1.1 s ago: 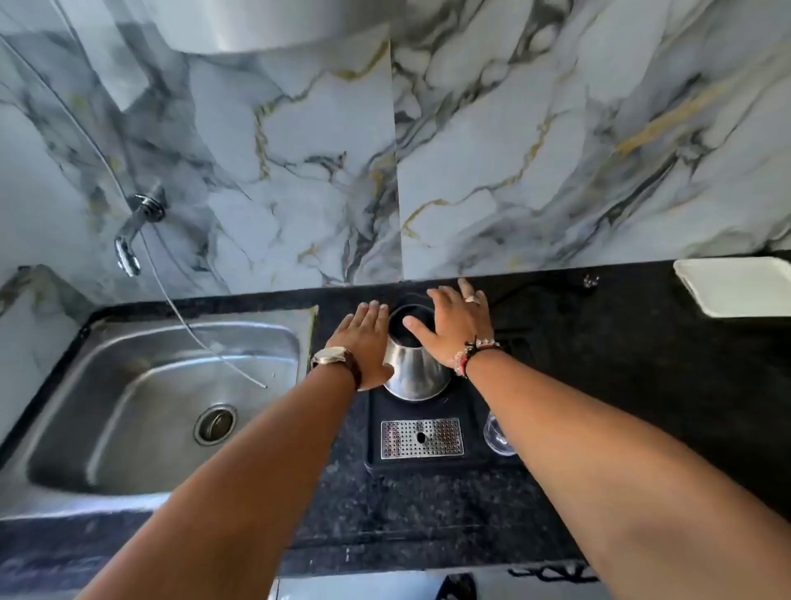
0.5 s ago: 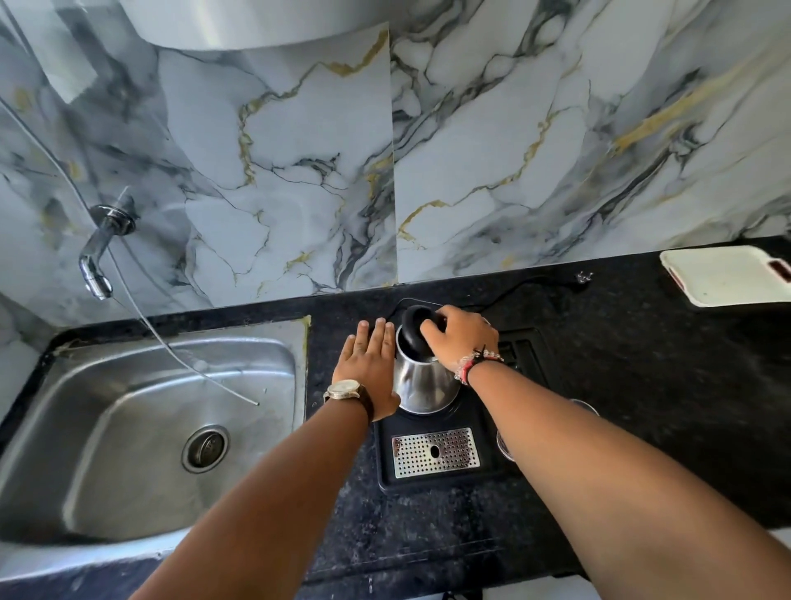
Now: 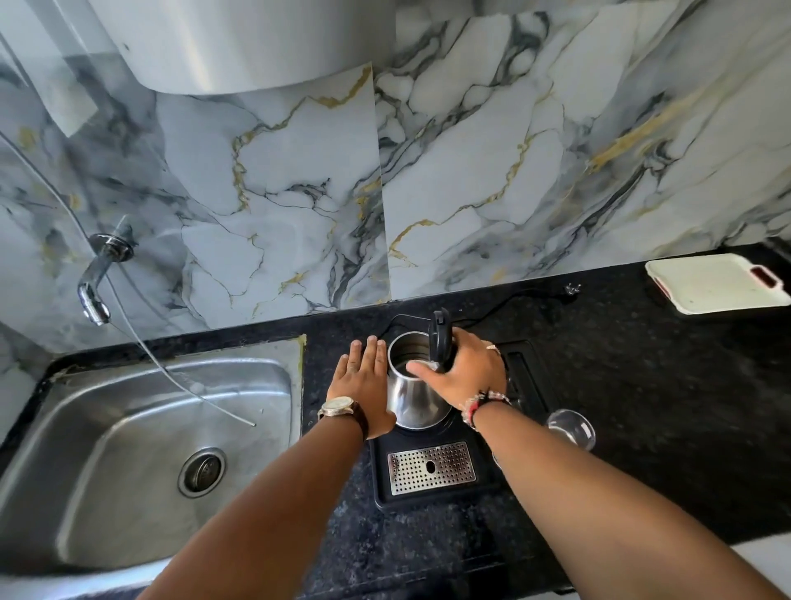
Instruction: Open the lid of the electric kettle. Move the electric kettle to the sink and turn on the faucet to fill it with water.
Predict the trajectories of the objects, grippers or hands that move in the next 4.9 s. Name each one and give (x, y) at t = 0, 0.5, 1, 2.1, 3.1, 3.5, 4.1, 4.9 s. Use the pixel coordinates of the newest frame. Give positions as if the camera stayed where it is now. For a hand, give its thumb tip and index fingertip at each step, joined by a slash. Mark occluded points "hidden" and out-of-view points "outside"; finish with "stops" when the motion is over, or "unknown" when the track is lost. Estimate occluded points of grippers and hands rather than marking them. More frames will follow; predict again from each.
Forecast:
stainless steel electric kettle: (418, 391) (435, 386) (396, 378) (96, 369) (94, 356) (93, 358) stops
black kettle lid: (440, 338) (451, 329) (403, 313) (122, 306) (124, 298) (124, 302) stops
chrome faucet twist nozzle: (94, 307) (94, 307) (94, 307) (94, 307) (85, 292) stops
left hand: (392, 406)/(379, 338) (410, 402)/(390, 336) (373, 393)/(343, 331) (62, 323)/(69, 302) (92, 293)/(89, 296) (98, 301)/(97, 303) (98, 300)/(101, 298) (101, 300)/(105, 295)
right hand: (413, 363)/(440, 350) (443, 347)/(462, 351) (395, 334)/(417, 333) (120, 329)/(146, 328) (119, 314)/(144, 318) (117, 319)/(147, 323) stops

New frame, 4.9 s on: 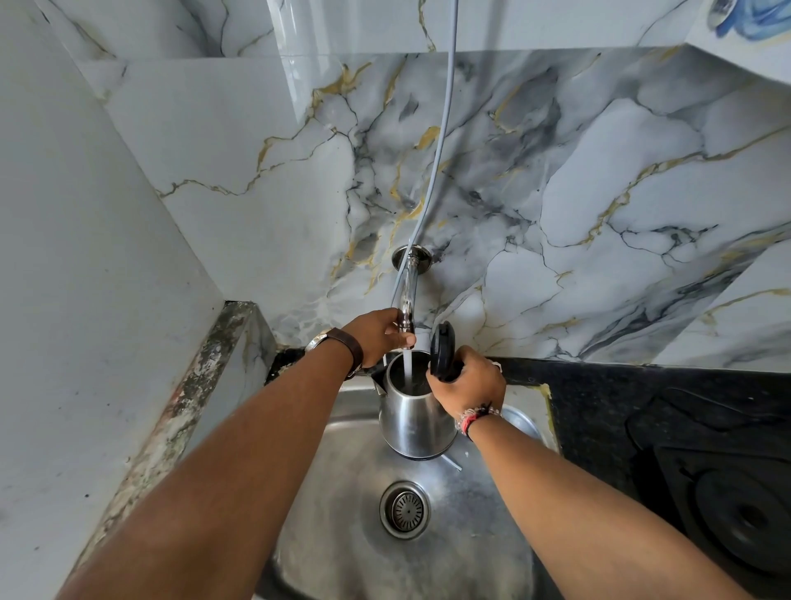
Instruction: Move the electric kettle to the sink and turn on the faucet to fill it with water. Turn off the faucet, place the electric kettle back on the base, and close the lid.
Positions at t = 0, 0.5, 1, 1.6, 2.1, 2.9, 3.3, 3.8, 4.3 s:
stainless steel electric kettle: (417, 414) (418, 416) (417, 415) (424, 413) (446, 442) outside outside outside outside
black kettle lid: (441, 350) (442, 352) (441, 351) (447, 349) (476, 368) outside outside outside outside
chrome faucet twist nozzle: (407, 328) (405, 328) (403, 327) (502, 354) stops
left hand: (416, 337)/(407, 329) (415, 339)/(406, 330) (425, 331)/(395, 328) (391, 395)/(388, 347) (408, 418)/(398, 361) (760, 488)/(745, 414) outside outside/(770, 453) outside/(778, 450)
right hand: (430, 368)/(450, 375) (431, 371)/(452, 377) (428, 370)/(450, 376) (434, 369)/(456, 375) (457, 390)/(476, 389) outside outside outside outside

